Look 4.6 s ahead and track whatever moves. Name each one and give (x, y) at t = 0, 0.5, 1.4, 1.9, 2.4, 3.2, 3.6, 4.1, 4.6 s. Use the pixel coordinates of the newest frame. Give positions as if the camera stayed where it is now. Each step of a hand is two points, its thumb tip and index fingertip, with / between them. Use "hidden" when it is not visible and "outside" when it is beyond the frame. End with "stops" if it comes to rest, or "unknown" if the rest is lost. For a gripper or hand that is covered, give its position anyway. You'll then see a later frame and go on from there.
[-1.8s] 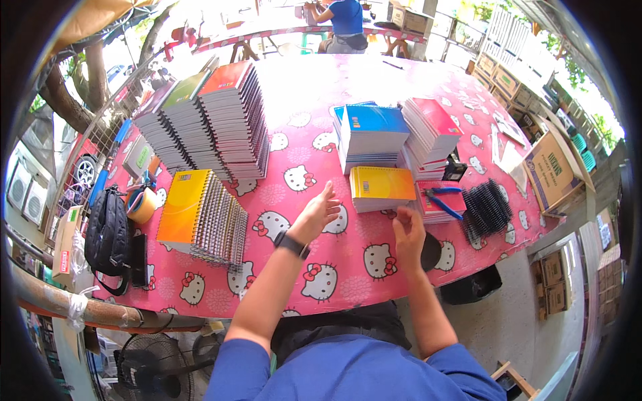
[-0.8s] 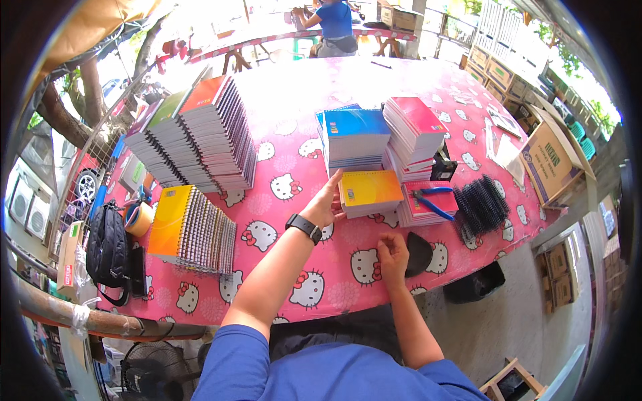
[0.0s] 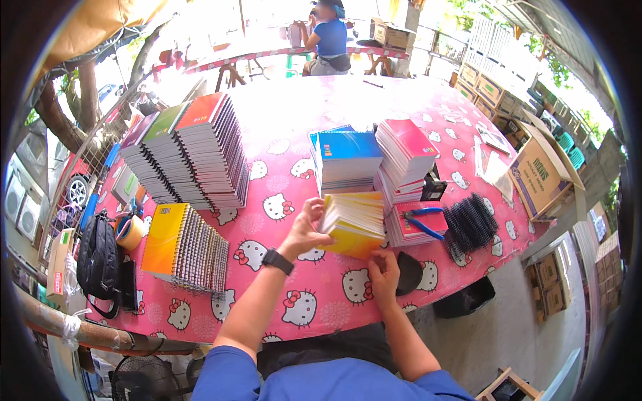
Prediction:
stack of unbound yellow notebooks: (354, 223) (320, 213) stops
single yellow notebook: hidden hidden hidden hidden (343, 235) (319, 276) (327, 279) (320, 288) (320, 291)
left hand: (335, 239)/(325, 201) (307, 237)/(291, 198) (331, 236)/(316, 197) (298, 203)/(282, 198) (281, 216)/(282, 206) (313, 281)/(309, 266) (322, 281)/(331, 273) (322, 295)/(331, 287) (334, 296)/(336, 289)
right hand: (369, 263)/(373, 255) (328, 236)/(340, 199) (344, 234)/(351, 205) (351, 232)/(344, 208) (352, 234)/(352, 221) (341, 270)/(342, 271) (441, 234)/(439, 231) (439, 234)/(443, 232) (472, 227)/(473, 212)

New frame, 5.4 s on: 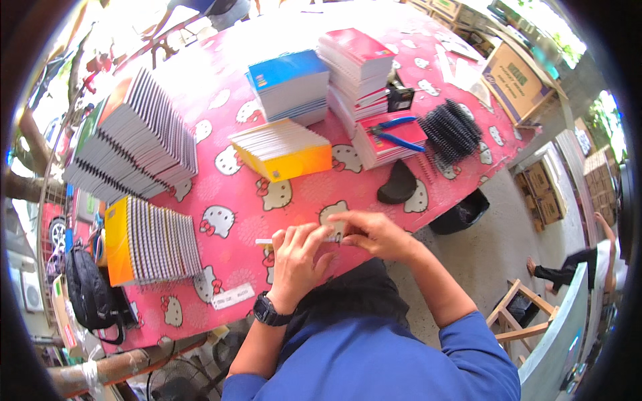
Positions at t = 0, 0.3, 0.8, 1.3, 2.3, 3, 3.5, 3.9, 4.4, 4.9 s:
single yellow notebook: (299, 242) (294, 250) (293, 249) (304, 257) (297, 249) (306, 249) (309, 248) (309, 240) (309, 236) (308, 244)
black rubber pad: (397, 184) (395, 184) (388, 184) (359, 226) (330, 223) (307, 224) (302, 223) (340, 193) (326, 193) (326, 193)
thin spiral binding coil: (339, 237) (376, 226) (371, 243) (365, 259) (353, 256) (350, 252) (335, 244) (315, 223) (324, 227) (315, 228)
left hand: (330, 247)/(328, 234) (334, 254)/(328, 243) (329, 257)/(323, 249) (317, 260)/(314, 251) (308, 243)/(278, 209) (306, 251)/(285, 239) (306, 250)/(286, 238) (292, 236)/(283, 227) (301, 240)/(296, 233) (300, 239)/(293, 227)
right hand: (343, 240)/(331, 218) (385, 200)/(398, 174) (380, 203)/(393, 172) (371, 235)/(356, 222) (336, 234)/(331, 225) (319, 234)/(312, 225) (315, 230)/(306, 225) (346, 206)/(344, 185) (311, 241)/(309, 227) (307, 240)/(307, 229)

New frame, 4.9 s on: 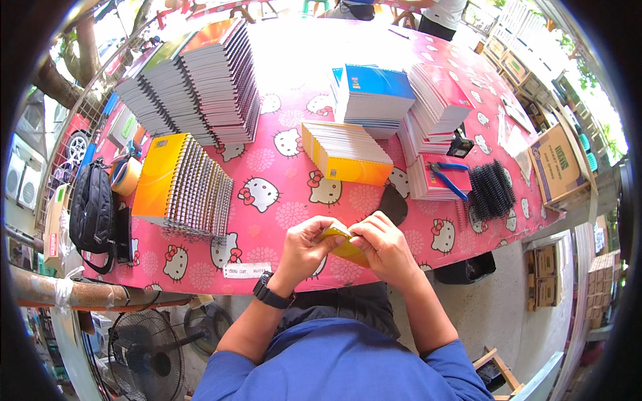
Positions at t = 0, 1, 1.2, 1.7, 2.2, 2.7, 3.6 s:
single yellow notebook: (348, 246) (353, 261) (350, 253) (353, 254) (341, 241) (317, 223) (138, 155)
thin spiral binding coil: (351, 234) (359, 249) (360, 243) (359, 240) (354, 225) (330, 215) (110, 155)
left hand: (342, 239)/(339, 226) (349, 251)/(350, 239) (345, 247)/(347, 234) (345, 245)/(349, 230) (333, 227)/(329, 213) (314, 216)/(308, 205) (123, 191)/(112, 176)
right hand: (351, 242)/(354, 232) (336, 276)/(334, 234) (345, 283)/(342, 234) (333, 270)/(344, 215) (346, 223)/(345, 205) (313, 218)/(320, 199) (239, 124)/(249, 85)

